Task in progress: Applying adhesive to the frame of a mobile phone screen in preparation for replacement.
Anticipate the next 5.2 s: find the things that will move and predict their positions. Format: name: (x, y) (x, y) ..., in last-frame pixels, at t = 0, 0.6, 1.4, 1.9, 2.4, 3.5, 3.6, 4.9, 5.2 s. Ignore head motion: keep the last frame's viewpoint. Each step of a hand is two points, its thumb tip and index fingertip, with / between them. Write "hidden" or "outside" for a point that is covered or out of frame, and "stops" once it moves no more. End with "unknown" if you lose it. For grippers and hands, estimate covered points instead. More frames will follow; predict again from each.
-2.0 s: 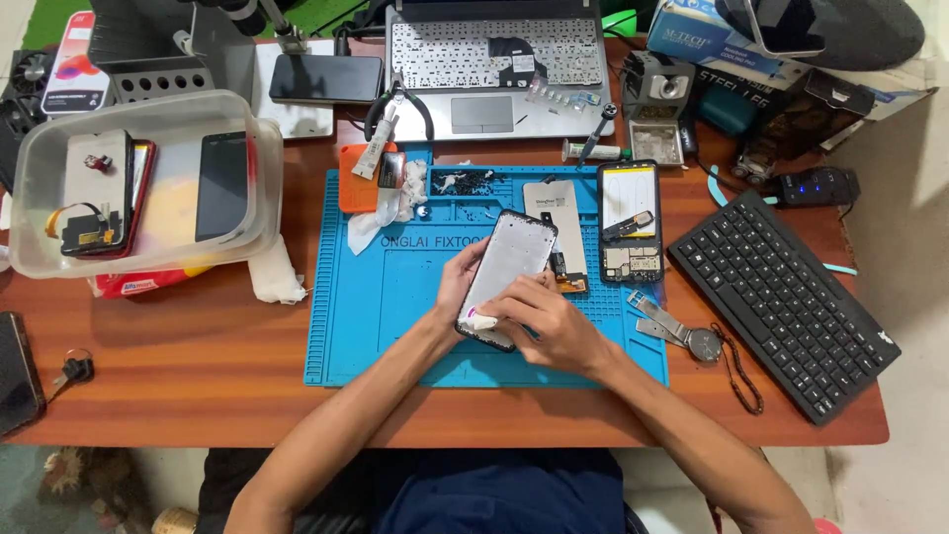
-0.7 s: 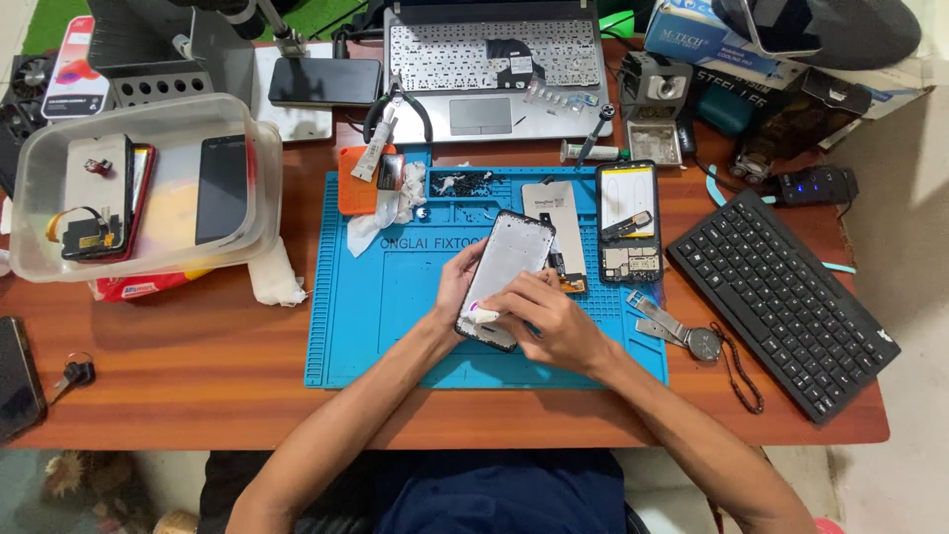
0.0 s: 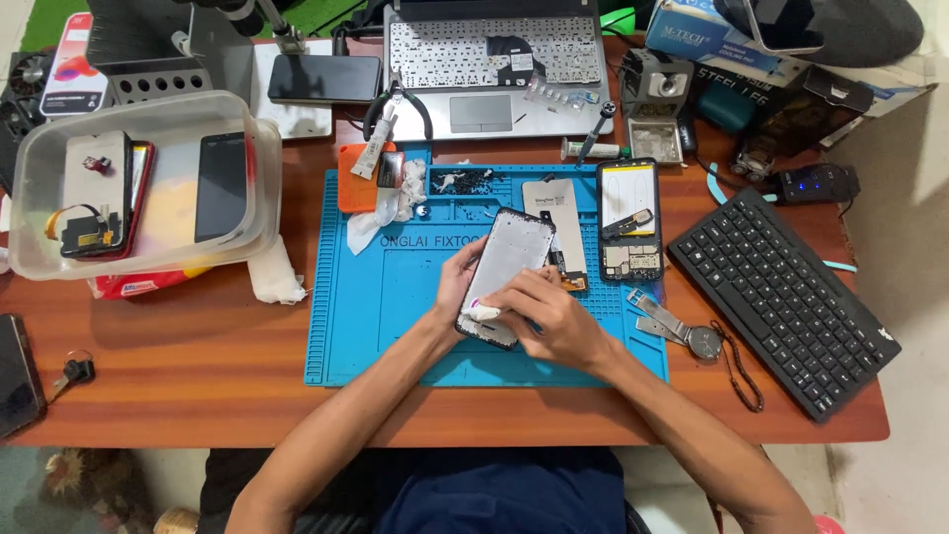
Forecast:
glue tube wrapped in white tissue: (486, 311) (488, 307) (489, 305) (491, 300) (490, 299) (495, 293) stops
right hand: (491, 314)/(489, 310) (492, 309)/(489, 305) (496, 306)/(489, 302) (496, 302)/(490, 296) (496, 302)/(491, 297) (499, 293)/(495, 288) stops

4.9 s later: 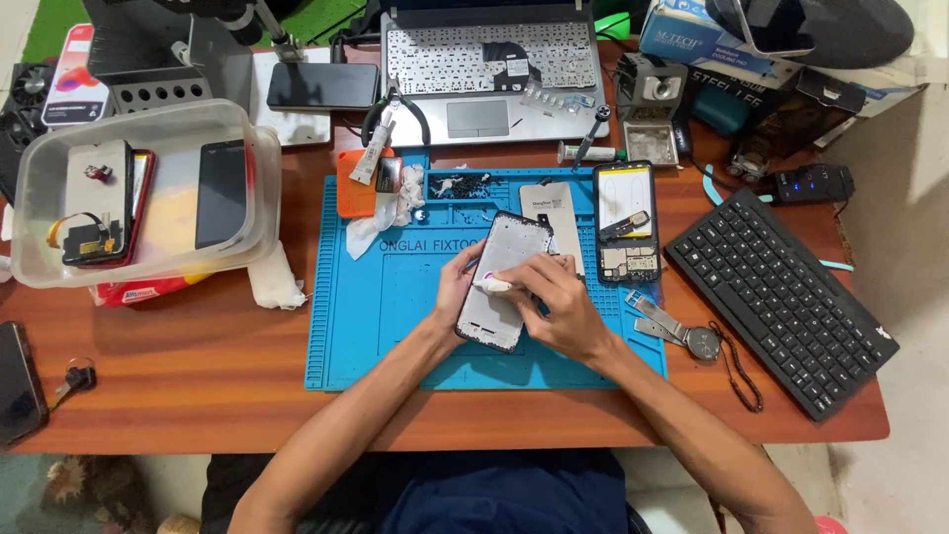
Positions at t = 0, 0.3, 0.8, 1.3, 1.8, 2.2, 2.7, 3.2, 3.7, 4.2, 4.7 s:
phone frame with silver plate and black rim: (503, 279) (503, 278) (503, 277) (503, 284) (501, 274) (501, 260) (506, 208) (540, 217) (524, 275) (514, 286) (516, 292)
glue tube wrapped in white tissue: (498, 285) (496, 291) (493, 298) (577, 227) (587, 215) (603, 210) (632, 202) (654, 191) (596, 197) (553, 233) (543, 234)
left hand: (479, 243)/(502, 251) (476, 242)/(499, 250) (477, 244)/(501, 250) (492, 236)/(532, 253) (483, 226)/(537, 245) (466, 216)/(526, 231) (485, 239)/(481, 180) (451, 210)/(513, 212) (501, 234)/(544, 249) (499, 236)/(551, 259) (507, 243)/(548, 262)
right hand: (500, 288)/(496, 281) (500, 292)/(494, 285) (497, 299)/(492, 291) (572, 231)/(574, 234) (574, 219)/(578, 218) (593, 213)/(594, 211) (645, 208)/(630, 199) (663, 197)/(641, 191) (606, 203)/(595, 191) (545, 243)/(554, 221) (538, 245)/(547, 229)

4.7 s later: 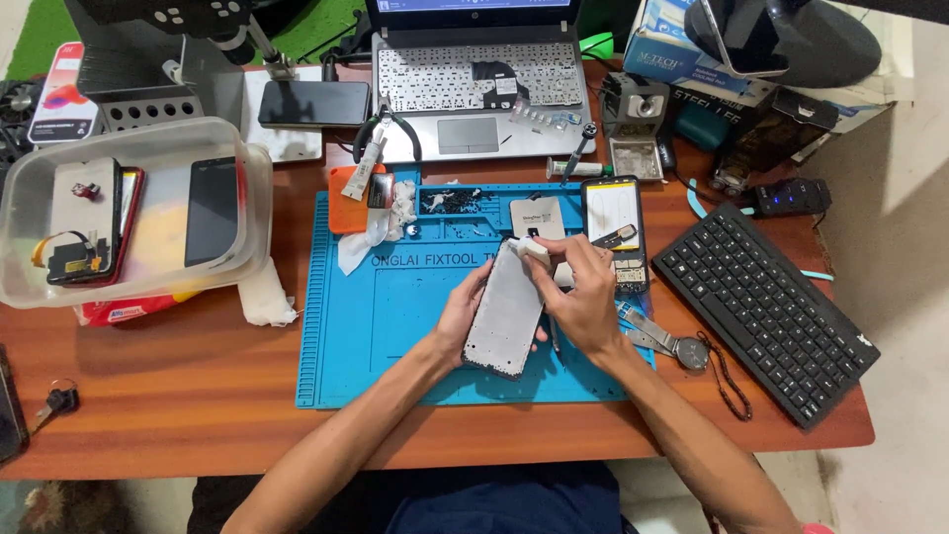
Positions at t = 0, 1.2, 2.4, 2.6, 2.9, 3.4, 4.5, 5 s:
right hand: (528, 260)/(537, 244) (525, 260)/(530, 246) (525, 262)/(530, 249) (526, 262)/(529, 248) (526, 263)/(529, 249) (523, 264)/(524, 251) (519, 270)/(523, 258) (519, 271)/(522, 259)

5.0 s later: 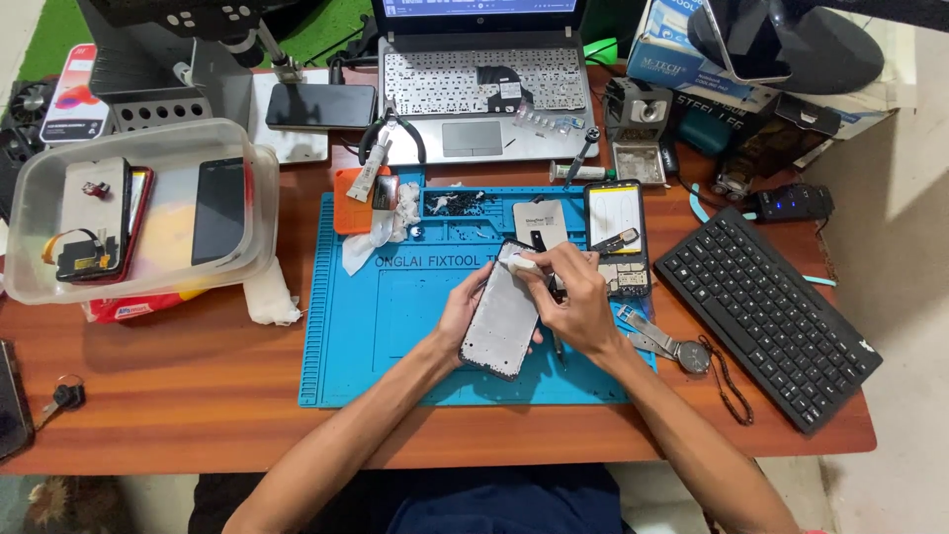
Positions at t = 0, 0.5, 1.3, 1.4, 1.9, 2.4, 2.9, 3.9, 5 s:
glue tube wrapped in white tissue: (522, 263) (521, 264) (520, 267) (520, 268) (519, 270) (516, 275) stops
right hand: (521, 273)/(525, 261) (521, 271)/(524, 261) (518, 274)/(522, 264) (518, 275)/(523, 265) (516, 278)/(520, 266) (517, 281)/(520, 270) (515, 285)/(519, 275) (513, 285)/(515, 275) (510, 288)/(512, 278)

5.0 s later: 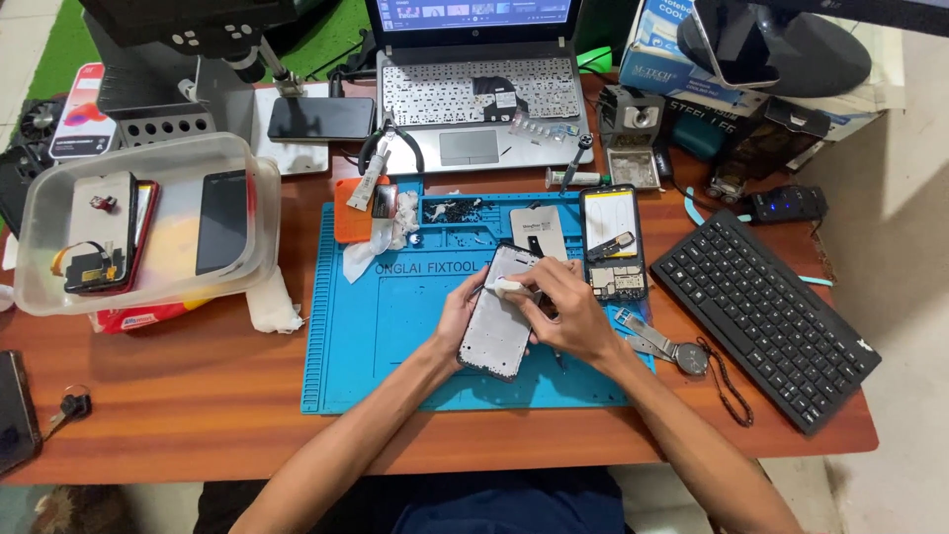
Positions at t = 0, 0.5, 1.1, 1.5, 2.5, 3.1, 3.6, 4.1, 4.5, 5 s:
phone frame with silver plate and black rim: (501, 311) (502, 309) (478, 283) (423, 244) (412, 247) stops
glue tube wrapped in white tissue: (509, 285) (531, 264) (532, 249) (457, 201) stops
left hand: (493, 263)/(524, 279) (490, 264)/(529, 283) (449, 237)/(509, 245) (384, 204)/(448, 196) (372, 214)/(434, 192) stops
right hand: (507, 293)/(509, 283) (522, 277)/(528, 261) (537, 249)/(541, 247) (523, 220)/(510, 207) (463, 170)/(478, 139) (462, 171)/(478, 132) (464, 170)/(478, 136) (463, 172)/(468, 119) (464, 172)/(473, 141) (463, 170)/(477, 145)

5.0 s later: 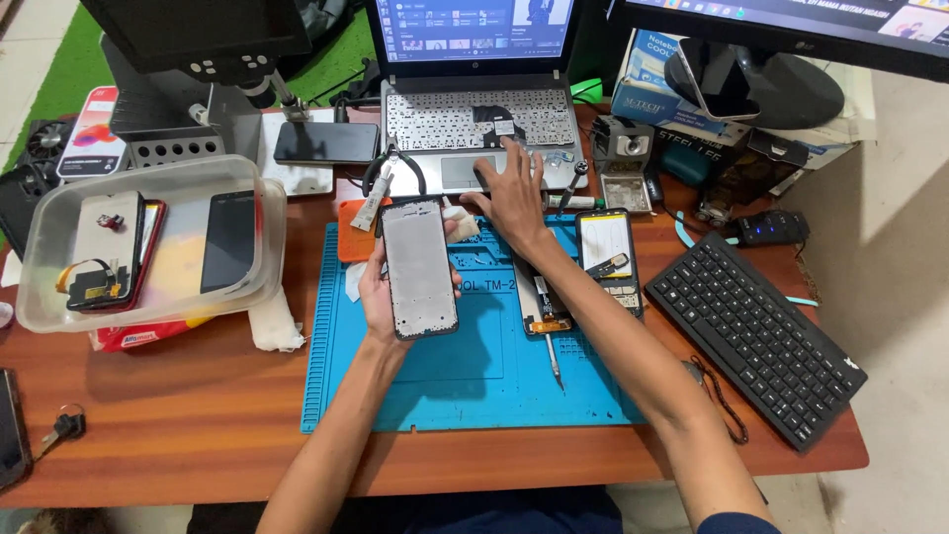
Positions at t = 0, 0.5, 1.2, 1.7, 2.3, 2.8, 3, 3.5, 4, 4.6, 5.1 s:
phone frame with silver plate and black rim: (420, 268) (419, 268) (467, 293) (470, 295) (456, 284) (436, 273) (428, 270) (407, 264) (381, 254) (374, 252) (465, 286)
glue tube wrapped in white tissue: (464, 224) (464, 224) (513, 245) (528, 249) (504, 248) (480, 265) (480, 265) (480, 265) (480, 265) (444, 296) (523, 264)
left hand: (381, 236)/(442, 217) (380, 237)/(442, 216) (436, 259)/(489, 265) (440, 254)/(494, 261) (426, 251)/(474, 255) (399, 239)/(462, 223) (391, 238)/(456, 219) (367, 235)/(434, 207) (338, 231)/(402, 197) (328, 231)/(390, 194) (439, 248)/(489, 253)
right hand: (464, 194)/(477, 169) (461, 192)/(477, 154) (512, 251)/(510, 241) (530, 256)/(537, 242) (500, 259)/(506, 238) (527, 212)/(514, 200) (511, 193)/(497, 181) (473, 192)/(480, 166) (455, 200)/(466, 164) (448, 302)/(439, 277) (516, 276)/(517, 252)

